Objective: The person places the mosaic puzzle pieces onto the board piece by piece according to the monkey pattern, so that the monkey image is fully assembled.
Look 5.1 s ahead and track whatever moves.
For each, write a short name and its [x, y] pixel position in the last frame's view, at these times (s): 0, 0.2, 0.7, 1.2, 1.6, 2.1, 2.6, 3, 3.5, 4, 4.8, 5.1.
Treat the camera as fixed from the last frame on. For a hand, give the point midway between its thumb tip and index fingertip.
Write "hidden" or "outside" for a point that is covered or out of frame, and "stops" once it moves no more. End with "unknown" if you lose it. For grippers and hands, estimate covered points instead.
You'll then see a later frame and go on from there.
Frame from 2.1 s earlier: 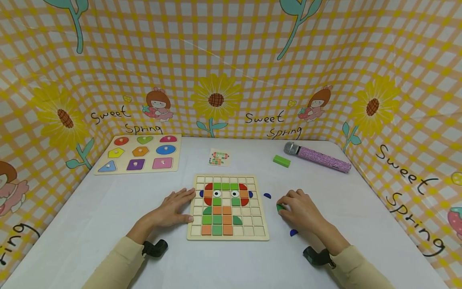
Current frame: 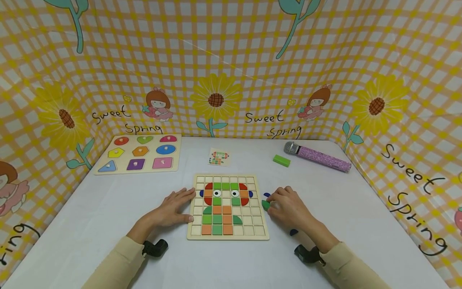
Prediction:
green quarter-circle puzzle piece: [266, 206] [256, 207] [217, 221] [197, 229] stops
right hand: [279, 205] [269, 207] [232, 220] [213, 227] [211, 228] [219, 223] [257, 208] [278, 202] [285, 197] [285, 190] [275, 195] [274, 195]

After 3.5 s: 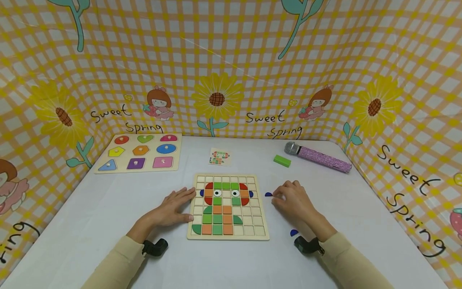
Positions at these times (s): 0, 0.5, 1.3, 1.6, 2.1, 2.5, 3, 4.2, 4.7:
blue semicircle puzzle piece: [269, 194] [269, 194] [264, 195] [264, 195] [248, 202] [223, 207] [202, 214] [198, 218] [194, 219]
right hand: [285, 197] [285, 190] [276, 195] [275, 195] [258, 203] [234, 208] [214, 214] [213, 223] [210, 225]

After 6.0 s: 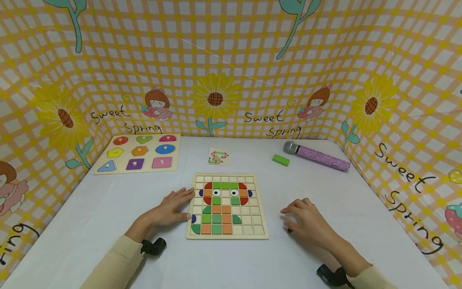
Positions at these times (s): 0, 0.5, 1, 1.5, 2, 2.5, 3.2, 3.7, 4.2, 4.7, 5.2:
blue semicircle puzzle piece: [290, 230] [292, 229] [286, 234] [285, 234] [256, 219] [207, 208] [200, 207] [198, 209] [198, 210] [198, 210] hidden
right hand: [294, 217] [303, 218] [297, 228] [294, 233] [266, 218] [219, 207] [211, 207] [210, 208] [213, 211] [212, 213] unknown

